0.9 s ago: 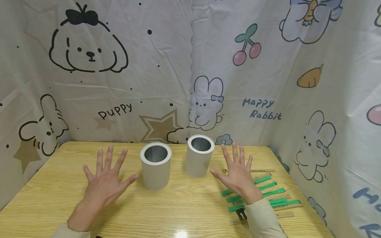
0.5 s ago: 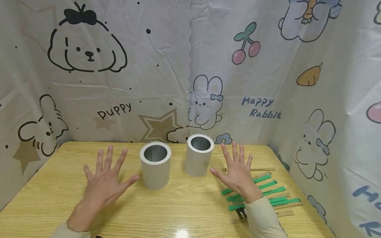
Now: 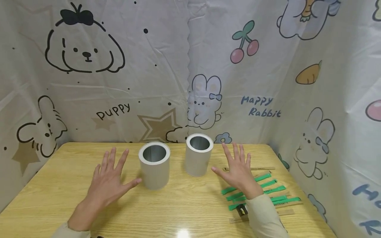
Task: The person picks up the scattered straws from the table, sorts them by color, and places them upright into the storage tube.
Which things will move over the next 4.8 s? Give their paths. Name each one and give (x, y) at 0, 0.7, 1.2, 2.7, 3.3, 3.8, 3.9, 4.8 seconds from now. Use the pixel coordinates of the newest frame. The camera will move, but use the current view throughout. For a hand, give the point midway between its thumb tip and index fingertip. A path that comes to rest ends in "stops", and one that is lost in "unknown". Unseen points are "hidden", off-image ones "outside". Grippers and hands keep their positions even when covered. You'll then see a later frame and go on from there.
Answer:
brown paper-wrapped straw: (251, 169) (251, 169) (251, 169) (249, 169) (246, 147) (226, 113) (212, 112) (165, 145)
left hand: (136, 162) (145, 167) (151, 167) (155, 169) stops
right hand: (217, 154) (223, 157) (228, 159) (241, 168) (239, 146) (226, 108) (216, 107) (183, 137)

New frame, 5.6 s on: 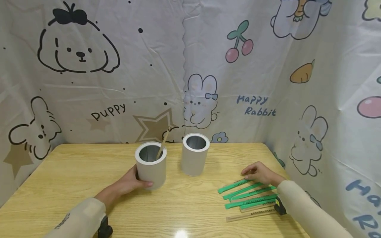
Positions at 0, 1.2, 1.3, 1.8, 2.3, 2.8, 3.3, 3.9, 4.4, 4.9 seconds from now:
brown paper-wrapped straw: (243, 181) (243, 177) (242, 171) (218, 123) (171, 133) (160, 142) stops
right hand: (240, 174) (241, 173) (239, 169) (214, 127) (171, 135) (170, 150) (207, 166) (255, 189) (260, 190) (263, 195)

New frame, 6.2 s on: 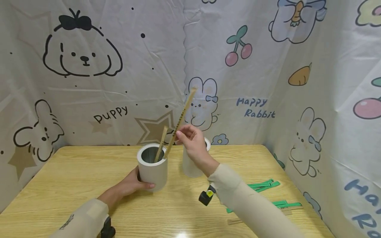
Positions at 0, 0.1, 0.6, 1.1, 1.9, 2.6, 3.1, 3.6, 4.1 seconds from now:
brown paper-wrapped straw: (180, 124) (174, 126) (163, 144) stops
brown paper-wrapped straw: (277, 210) (277, 210) (277, 210) (277, 210) (277, 210) (271, 209) (271, 209) (257, 187) (196, 132)
green paper-wrapped straw: (262, 206) (262, 206) (262, 206) (262, 206) (255, 205) (258, 197) stops
right hand: (178, 132) (173, 133) (169, 143) (193, 162) (253, 203) (258, 208) (259, 209) (245, 183) (197, 129)

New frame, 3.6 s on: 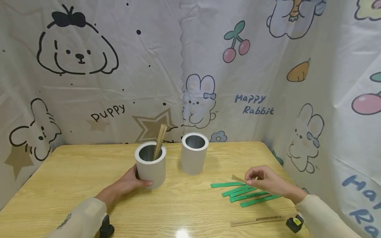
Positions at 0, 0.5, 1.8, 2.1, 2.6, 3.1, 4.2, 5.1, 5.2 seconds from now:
brown paper-wrapped straw: (255, 184) (193, 130) (161, 154) stops
brown paper-wrapped straw: (263, 220) (263, 220) (263, 220) (263, 220) (263, 220) (264, 219) (220, 138) (170, 122) (168, 126)
right hand: (243, 180) (194, 126) (223, 178) (250, 196) (269, 212) (269, 215) (219, 148) (167, 131) (165, 135)

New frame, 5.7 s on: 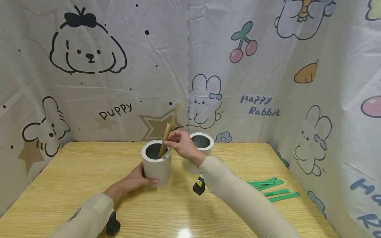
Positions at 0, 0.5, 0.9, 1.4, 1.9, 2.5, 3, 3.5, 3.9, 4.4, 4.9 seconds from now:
brown paper-wrapped straw: (170, 130) (164, 132) (163, 141) stops
left hand: (157, 167) (157, 166) (157, 167) (157, 167) (156, 167) (156, 167) (154, 165) (149, 166) (144, 168) (140, 172) (152, 183)
right hand: (166, 142) (163, 143) (166, 142) (170, 143) (174, 146) (183, 157) (192, 163) (204, 167) (211, 170) (220, 178) (232, 181)

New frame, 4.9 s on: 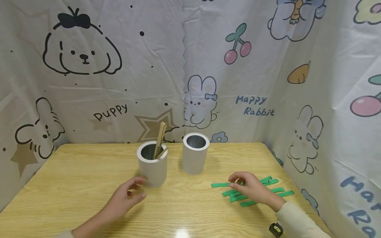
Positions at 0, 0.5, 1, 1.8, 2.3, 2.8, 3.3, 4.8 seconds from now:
green paper-wrapped straw: (240, 183) (240, 183) (240, 183) (240, 183) (239, 182) (240, 181) (240, 180) (210, 141)
left hand: (148, 184) (164, 186) (178, 180) (187, 166) (190, 156) (192, 157) stops
right hand: (227, 181) (233, 179) (236, 176) (233, 177) (234, 181) (234, 181) (235, 177) (232, 160)

